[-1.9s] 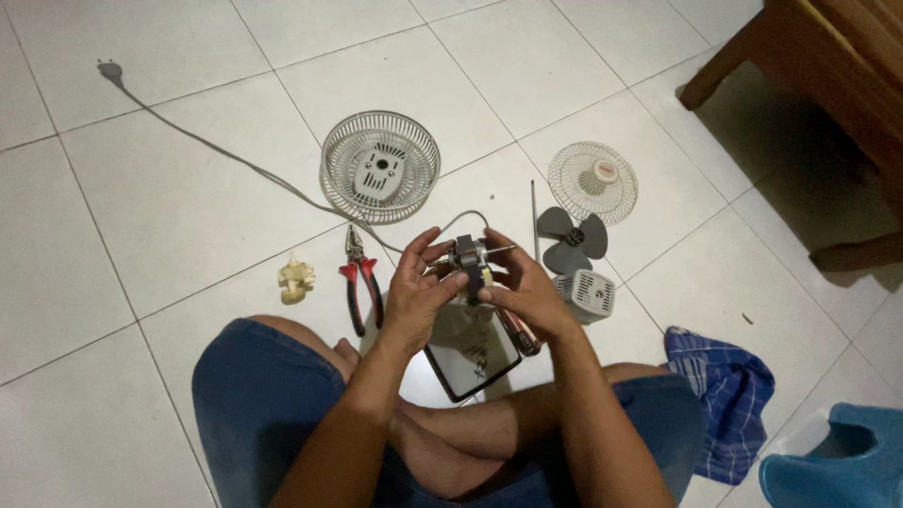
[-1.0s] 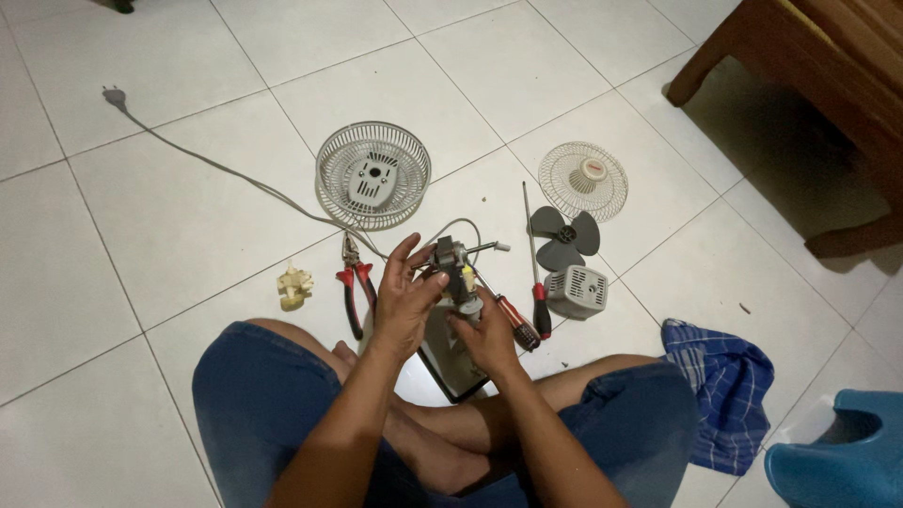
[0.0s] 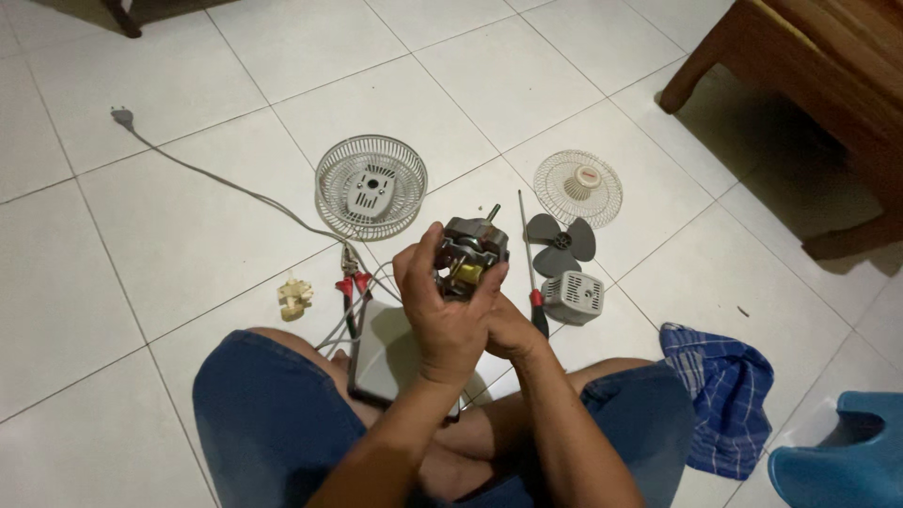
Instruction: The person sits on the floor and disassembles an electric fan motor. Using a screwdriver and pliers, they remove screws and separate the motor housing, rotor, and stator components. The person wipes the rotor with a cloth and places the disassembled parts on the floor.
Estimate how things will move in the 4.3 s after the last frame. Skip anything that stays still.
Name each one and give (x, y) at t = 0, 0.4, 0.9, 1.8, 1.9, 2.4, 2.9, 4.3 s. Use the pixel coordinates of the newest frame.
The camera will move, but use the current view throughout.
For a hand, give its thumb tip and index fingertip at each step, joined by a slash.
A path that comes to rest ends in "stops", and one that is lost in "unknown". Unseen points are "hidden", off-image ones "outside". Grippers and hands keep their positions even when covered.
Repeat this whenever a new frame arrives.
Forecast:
fan motor stator on grey stand: (468, 265) (486, 264) (496, 265) (522, 285) (521, 286) (521, 290) (521, 292) (455, 272)
metal rotor with shaft and bracket: (473, 244) (492, 242) (503, 245) (530, 272) (528, 272) (528, 283) (528, 285) (449, 237)
left hand: (503, 269)/(436, 226) (526, 265)/(451, 225) (537, 267)/(458, 226) (551, 315)/(474, 255) (545, 318)/(472, 257) (539, 331)/(471, 264) (539, 335)/(470, 268) (438, 257)/(423, 230)
right hand: (457, 313)/(446, 284) (464, 316)/(449, 289) (473, 298)/(462, 264) (504, 305)/(488, 277) (491, 319)/(481, 285) (507, 319)/(489, 294) (505, 327)/(488, 299) (465, 328)/(470, 274)

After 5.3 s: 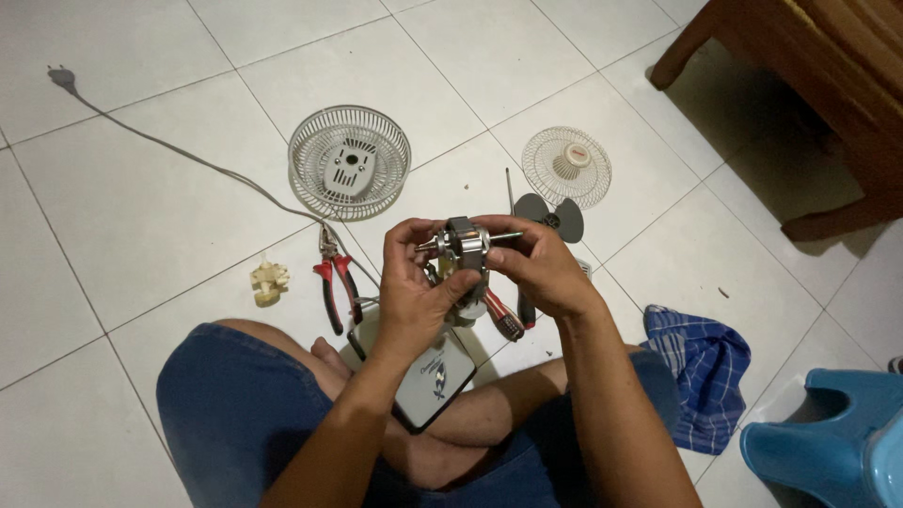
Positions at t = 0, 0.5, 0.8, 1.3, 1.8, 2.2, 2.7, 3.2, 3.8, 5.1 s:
fan motor stator on grey stand: (459, 268) (456, 266) (451, 261) (443, 239) (375, 104) (364, 73) (423, 220) (449, 241) (466, 251) (467, 253)
metal rotor with shaft and bracket: (470, 241) (462, 233) (455, 230) (448, 206) (354, 51) (339, 23) (419, 188) (448, 213) (468, 225) (468, 228)
small metal bearing bracket: hidden hidden hidden hidden hidden hidden hidden (423, 220) (455, 237) (453, 238)
grey power cord with plug: (247, 181) (247, 181) (247, 181) (247, 181) (249, 182) (251, 181) (260, 186) (268, 200) stops
left hand: (473, 274)/(433, 223) (450, 258)/(425, 214) (437, 249)/(417, 207) (440, 225)/(410, 179) (320, 72)/(330, 51) (304, 41)/(342, 38) (391, 198)/(393, 166) (450, 236)/(412, 202) (475, 250)/(431, 220) (480, 248)/(421, 226)
right hand: (487, 253)/(473, 225) (491, 238)/(473, 219) (483, 239)/(467, 217) (492, 217)/(481, 192) (448, 330)/(448, 314) (420, 299)/(421, 290) (455, 250)/(451, 246) (493, 229)/(458, 205) (489, 220)/(460, 227) (500, 216)/(464, 220)

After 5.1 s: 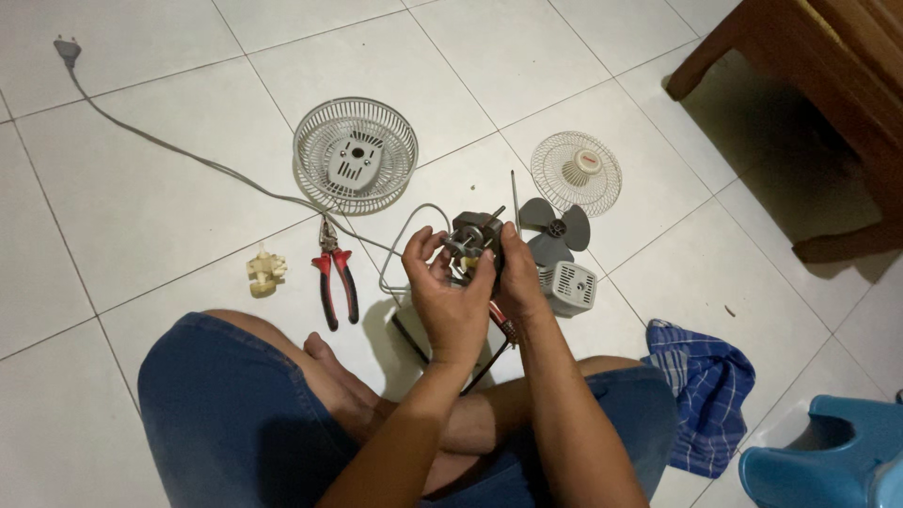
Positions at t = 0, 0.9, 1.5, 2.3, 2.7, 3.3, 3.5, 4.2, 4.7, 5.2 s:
small metal bearing bracket: (461, 244) (454, 255) (429, 264) (379, 265) (214, 193) (234, 255) (237, 246) (241, 253) stops
left hand: (488, 256)/(429, 229) (481, 265)/(423, 232) (449, 279)/(409, 246) (361, 273)/(377, 250) (195, 193)/(209, 189) (227, 261)/(223, 265) (230, 254)/(223, 260) (321, 189)/(303, 157) (508, 262)/(465, 219) (495, 258)/(463, 216)

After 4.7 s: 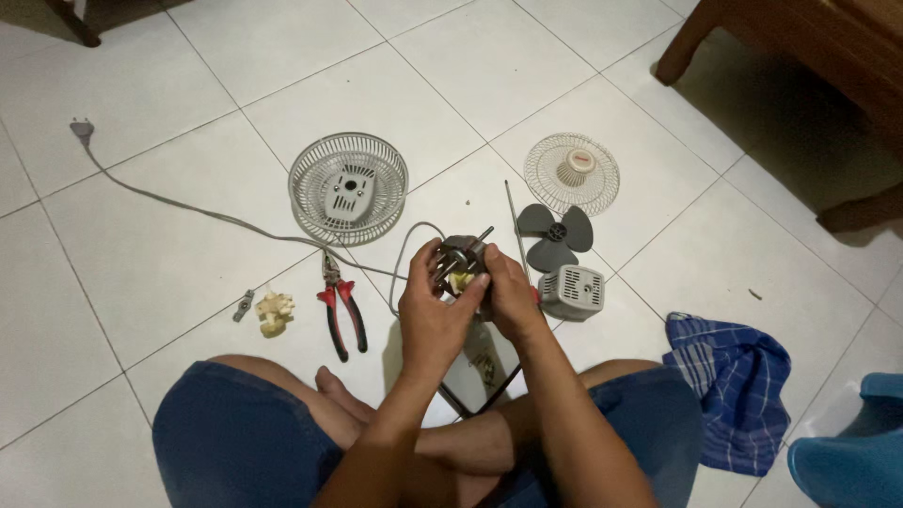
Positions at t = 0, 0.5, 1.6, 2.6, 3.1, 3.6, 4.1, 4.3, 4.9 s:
left hand: (482, 279)/(437, 242) (471, 277)/(438, 238) (458, 287)/(441, 246) (457, 286)/(445, 255) (452, 284)/(430, 243) (446, 280)/(437, 244) (447, 282)/(437, 244) (448, 282)/(439, 245) (442, 279)/(441, 241)
right hand: (495, 245)/(463, 255) (491, 255)/(461, 245) (468, 268)/(465, 239) (478, 262)/(479, 238) (478, 263)/(481, 240) (483, 262)/(486, 238) (484, 264)/(489, 240) (486, 263)/(490, 241) (488, 270)/(496, 244)

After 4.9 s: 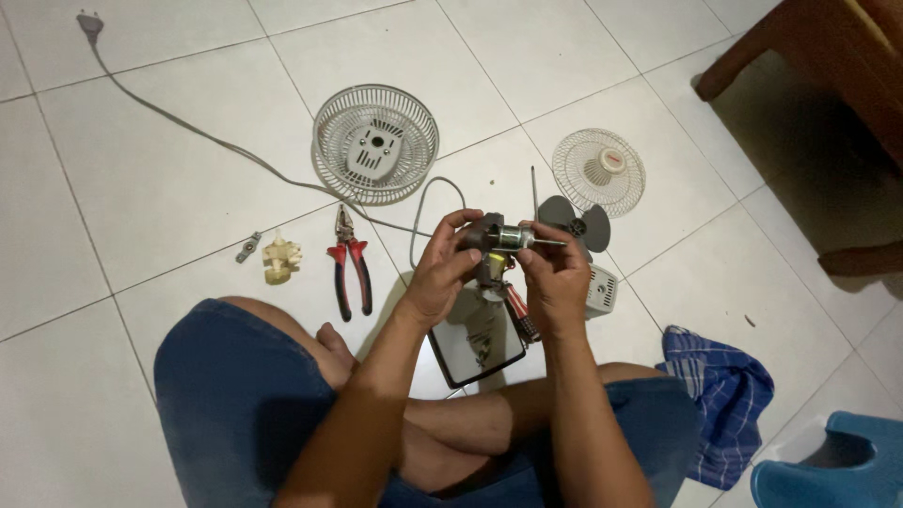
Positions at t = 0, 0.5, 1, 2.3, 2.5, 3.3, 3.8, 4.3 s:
metal rotor with shaft and bracket: (514, 237) (515, 239) (520, 244) (575, 304) (597, 310) (603, 323) (554, 336) (575, 346)
left hand: (477, 255)/(480, 215) (470, 244)/(488, 209) (471, 238)/(496, 207) (466, 223)/(493, 203) (463, 216)/(489, 198) (427, 202)/(456, 190) (498, 343)/(526, 319) (548, 392)/(542, 308)
right hand: (524, 254)/(536, 229) (525, 256)/(541, 233) (520, 261)/(542, 237) (542, 332)/(602, 322) (566, 335)/(625, 328) (571, 352)/(631, 341) (543, 372)/(591, 339) (614, 385)/(596, 316)

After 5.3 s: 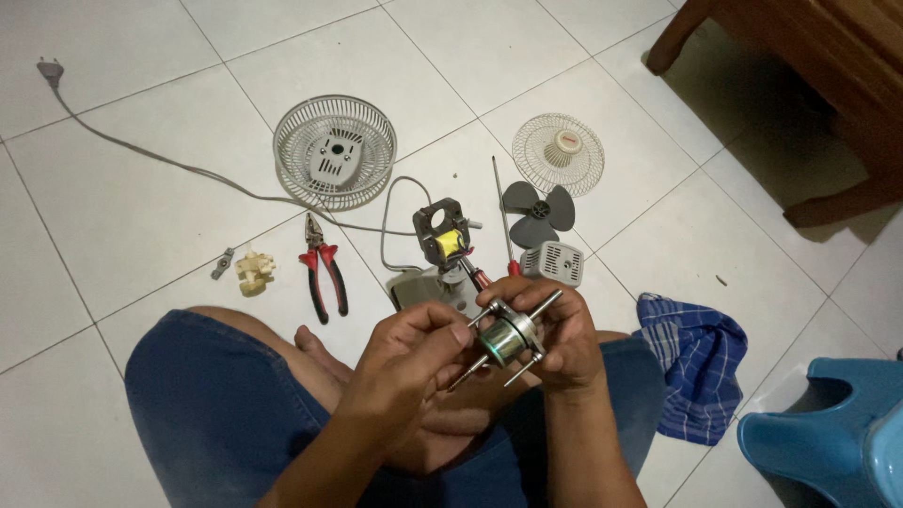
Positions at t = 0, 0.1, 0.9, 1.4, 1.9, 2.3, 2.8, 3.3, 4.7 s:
metal rotor with shaft and bracket: (505, 339) (505, 340) (513, 275) (510, 275) (491, 304) (470, 320) (464, 311) (484, 348) (487, 361)
blue checked cloth: (693, 367) (693, 367) (693, 367) (693, 367) (693, 367) (693, 367) (695, 350) (608, 339) (566, 355)
left hand: (462, 329)/(468, 334) (458, 332)/(464, 336) (473, 307)/(458, 278) (486, 302)/(521, 311) (475, 314)/(509, 319) (454, 319)/(480, 329) (442, 310)/(465, 327) (464, 330)/(491, 352) (456, 342)/(483, 376)
right hand: (551, 361)/(519, 304) (549, 362)/(519, 304) (547, 288)/(535, 252) (495, 303)/(540, 277) (470, 341)/(510, 320) (682, 334)/(689, 320) (731, 371)/(733, 379) (641, 330)/(617, 310) (511, 330)/(481, 302)

